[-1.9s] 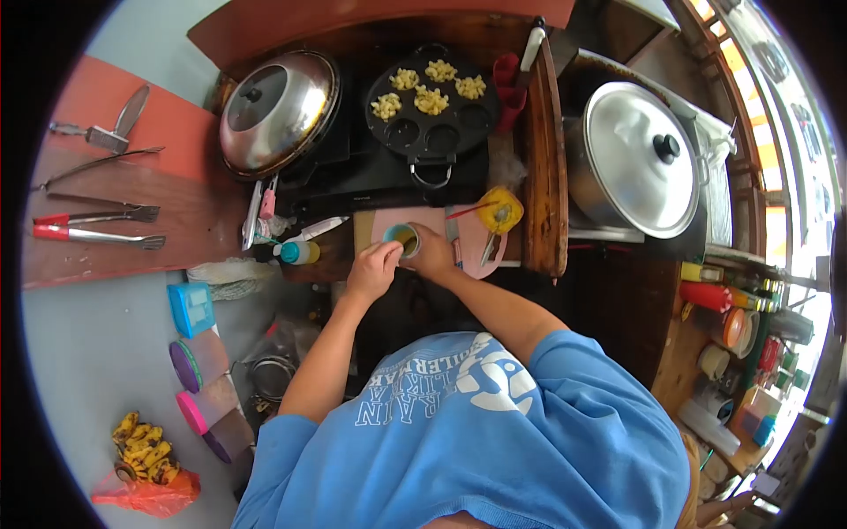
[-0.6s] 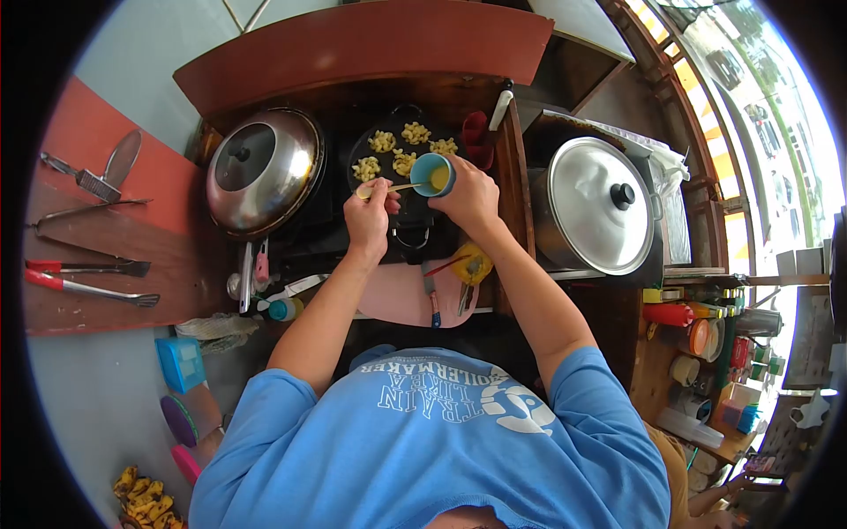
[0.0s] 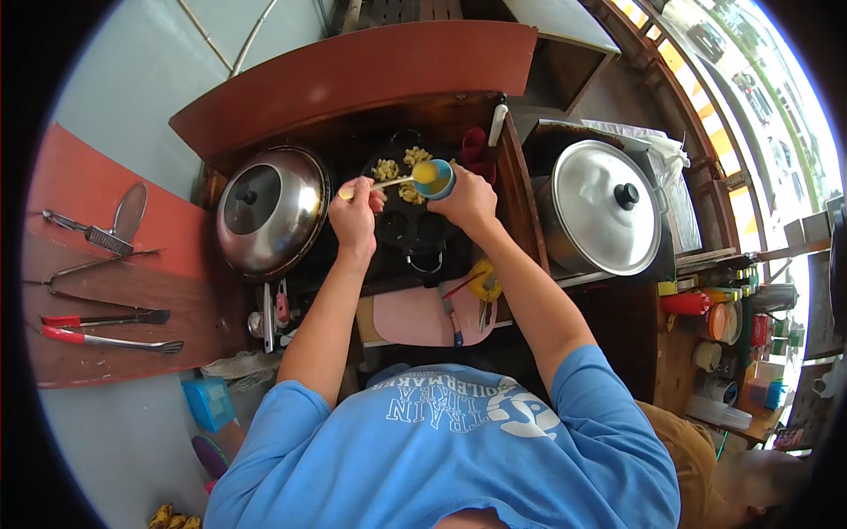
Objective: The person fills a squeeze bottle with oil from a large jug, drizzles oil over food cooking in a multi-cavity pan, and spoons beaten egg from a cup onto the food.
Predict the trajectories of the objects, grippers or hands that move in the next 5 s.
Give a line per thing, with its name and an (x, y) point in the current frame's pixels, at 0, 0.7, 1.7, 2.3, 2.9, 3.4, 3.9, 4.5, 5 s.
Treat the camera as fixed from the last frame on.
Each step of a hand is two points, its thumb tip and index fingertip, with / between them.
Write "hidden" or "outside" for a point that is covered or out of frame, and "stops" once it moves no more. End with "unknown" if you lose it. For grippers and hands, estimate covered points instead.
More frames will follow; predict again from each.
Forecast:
light blue plastic cup: (435, 180) (455, 187) (419, 167) (411, 152) (432, 157) (436, 158) (437, 157) (449, 155) (472, 177)
metal spoon: (389, 183) (393, 182) (391, 184) (362, 159) (366, 160) (392, 160) (410, 170) (392, 147) (399, 150)
left hand: (362, 175)/(371, 177) (390, 190)/(388, 185) (379, 173)/(384, 175) (342, 152)/(349, 154) (364, 164)/(361, 160) (376, 156)/(381, 155) (396, 160)/(404, 163) (370, 140)/(376, 141) (392, 149)/(392, 147)
right hand: (432, 203)/(449, 170) (452, 211)/(469, 178) (423, 187)/(432, 146) (410, 174)/(424, 143) (431, 179)/(445, 150) (437, 179)/(447, 148) (441, 176)/(449, 139) (445, 174)/(461, 147) (464, 196)/(482, 168)

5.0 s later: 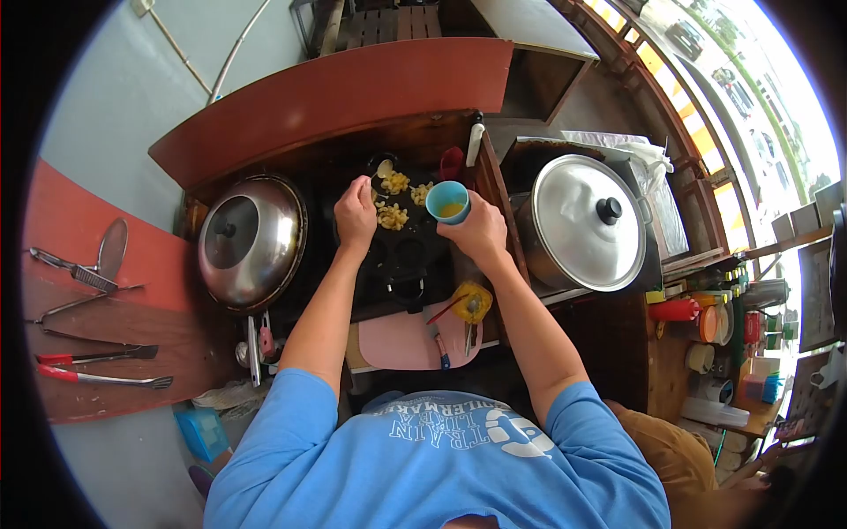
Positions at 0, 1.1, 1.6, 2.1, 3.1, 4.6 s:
light blue plastic cup: (449, 202) (427, 207) (438, 196) (453, 205) (468, 216) (381, 217)
metal spoon: (375, 177) (400, 224) (398, 206) (388, 186) (390, 199) (325, 239)
left hand: (367, 177)/(367, 175) (387, 214)/(395, 215) (375, 195)/(383, 197) (368, 177)/(375, 179) (378, 202)/(381, 197) (305, 237)/(313, 236)
right hand: (442, 223)/(459, 193) (428, 229)/(439, 184) (433, 219)/(449, 187) (445, 226)/(463, 199) (460, 238)/(476, 209) (380, 241)/(388, 204)

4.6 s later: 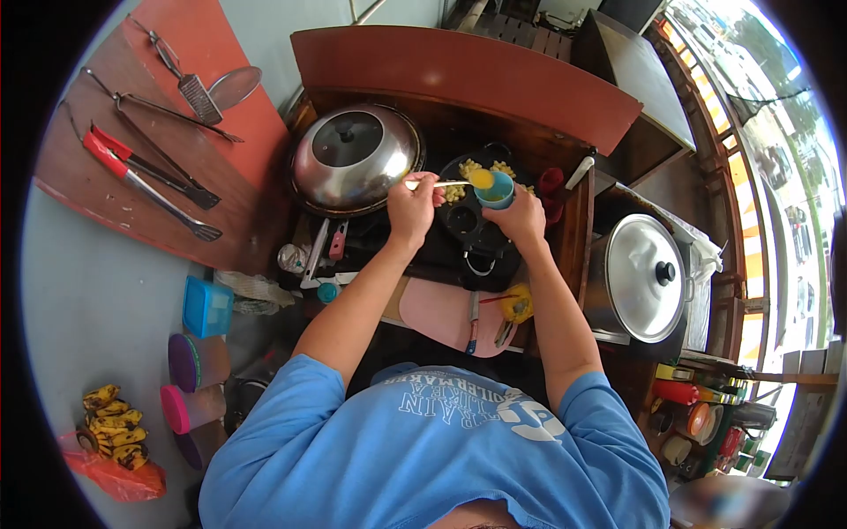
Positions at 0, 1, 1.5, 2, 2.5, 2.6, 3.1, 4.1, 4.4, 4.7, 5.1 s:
light blue plastic cup: (495, 190) (530, 203) (527, 212) (518, 209) (528, 213) (531, 212) (548, 235) (558, 296) (559, 297) (557, 295) (554, 289)
metal spoon: (446, 183) (456, 166) (442, 177) (508, 218) (497, 207) (495, 198) (479, 185) (488, 186) (495, 195) (492, 189) (483, 194)
left hand: (431, 171)/(436, 175) (444, 192)/(450, 183) (417, 174)/(423, 174) (499, 214)/(499, 213) (478, 189)/(484, 194) (475, 181)/(482, 186) (466, 174)/(469, 178) (480, 188)/(481, 184) (487, 203)/(488, 199) (480, 193)/(479, 188) (455, 184)/(461, 186)
right hand: (486, 209)/(504, 183) (520, 223)/(541, 195) (520, 232)/(540, 204) (513, 228)/(536, 194) (519, 231)/(540, 207) (520, 231)/(541, 210) (537, 250)/(557, 228) (548, 310)/(573, 278) (549, 312)/(574, 279) (546, 310)/(572, 278) (543, 305)/(567, 275)

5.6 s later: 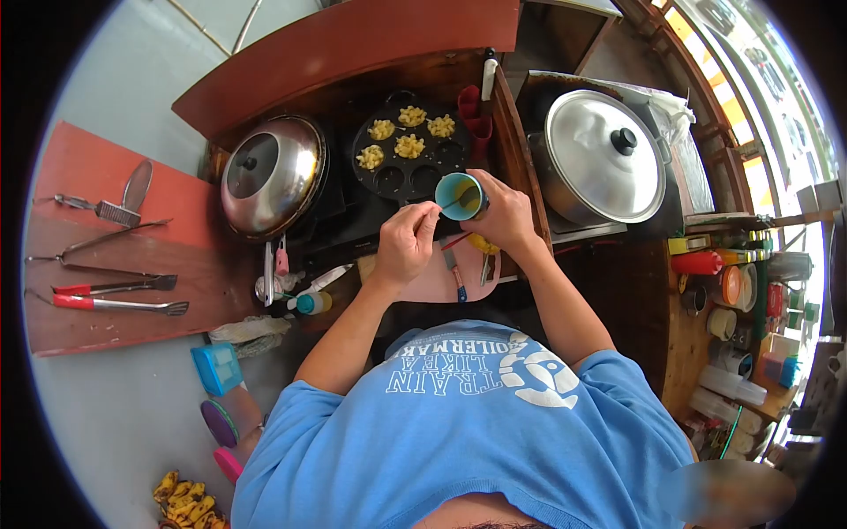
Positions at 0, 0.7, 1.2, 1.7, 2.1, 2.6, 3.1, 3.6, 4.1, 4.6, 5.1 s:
light blue plastic cup: (461, 197) (469, 194) (505, 219) (508, 215) (507, 216) (503, 219) (456, 202) (425, 190) (427, 182) (495, 215) (497, 215)
metal spoon: (449, 205) (396, 174) (357, 119) (365, 111) (370, 157) (350, 169) (445, 219) (393, 216) (347, 173) (341, 163) (346, 160)
left hand: (437, 207)/(435, 203) (360, 170)/(371, 172) (345, 117)/(347, 116) (360, 121)/(360, 116) (363, 153)/(363, 151) (329, 174)/(335, 171) (427, 228)/(426, 221) (367, 218)/(377, 216) (323, 181)/(332, 178) (324, 172)/(328, 170) (338, 171)/(336, 168)
right hand: (465, 220)/(469, 171) (463, 216)/(475, 180) (501, 235)/(511, 195) (501, 233)/(513, 193) (503, 236)/(513, 193) (501, 239)/(509, 198) (465, 222)/(461, 174) (428, 214)/(430, 178) (426, 203)/(436, 177) (493, 235)/(495, 194) (496, 235)/(498, 194)

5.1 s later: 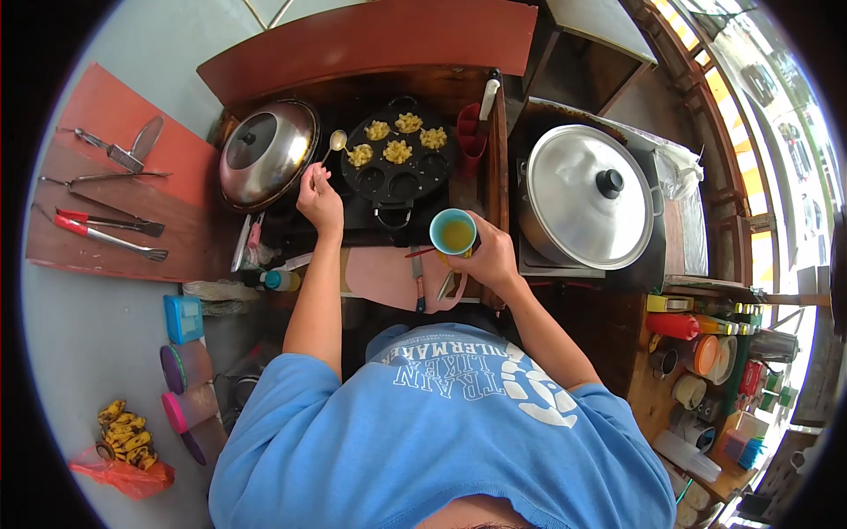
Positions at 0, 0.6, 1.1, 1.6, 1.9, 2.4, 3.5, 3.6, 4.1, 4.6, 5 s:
light blue plastic cup: (454, 233) (452, 237) (360, 285) (326, 301) (332, 313) (356, 323) (545, 390) (549, 403) (569, 428) (579, 426) (576, 427)
metal spoon: (328, 153) (334, 181) (331, 295) (313, 298) (320, 307) (337, 314) (535, 375) (541, 388) (569, 414) (579, 413) (578, 413)
small foil-covered can: (244, 258) (244, 258) (244, 258) (237, 261) (249, 253) (209, 266) (677, 387) (680, 384) (673, 364) (674, 371) (675, 361)
left hand: (318, 163)/(319, 160) (305, 193)/(311, 189) (321, 290)/(323, 283) (231, 271)/(224, 259) (247, 262)/(238, 241) (202, 271)/(191, 249) (669, 387)/(701, 383) (671, 383)/(700, 380) (667, 366)/(683, 359) (666, 371)/(684, 362) (675, 363)/(686, 350)
right hand: (449, 252)/(459, 212) (444, 258)/(457, 218) (355, 305)/(356, 270) (320, 317)/(324, 288) (323, 326)/(331, 299) (348, 338)/(359, 311) (530, 397)/(557, 385) (535, 408)/(563, 398) (557, 430)/(583, 424) (567, 429)/(591, 423) (565, 429)/(589, 424)

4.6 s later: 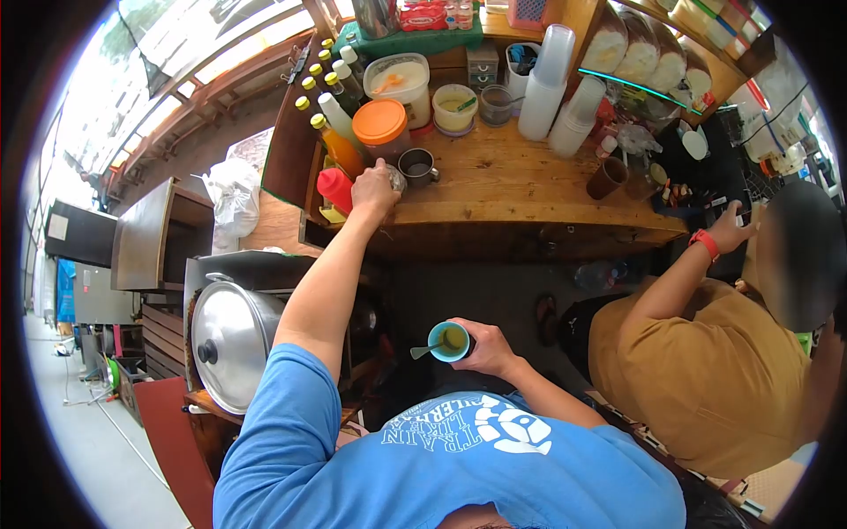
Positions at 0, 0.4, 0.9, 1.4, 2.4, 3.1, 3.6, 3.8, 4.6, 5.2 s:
light blue plastic cup: (450, 341) (455, 340) (456, 345) (407, 368) outside outside outside outside outside outside
metal spoon: (427, 349) (433, 345) (433, 350) (385, 381) outside outside outside outside outside outside
small foil-covered can: (393, 180) (388, 173) (395, 174) (327, 233) hidden hidden hidden hidden hidden hidden
left hand: (394, 192)/(381, 166) (391, 172)/(375, 156) (394, 169)/(384, 159) (347, 361)/(334, 327) outside outside outside outside outside outside
right hand: (453, 358)/(448, 323) (456, 356)/(453, 321) (457, 359)/(455, 325) (412, 385)/(395, 356) outside outside outside outside outside/(350, 528) outside

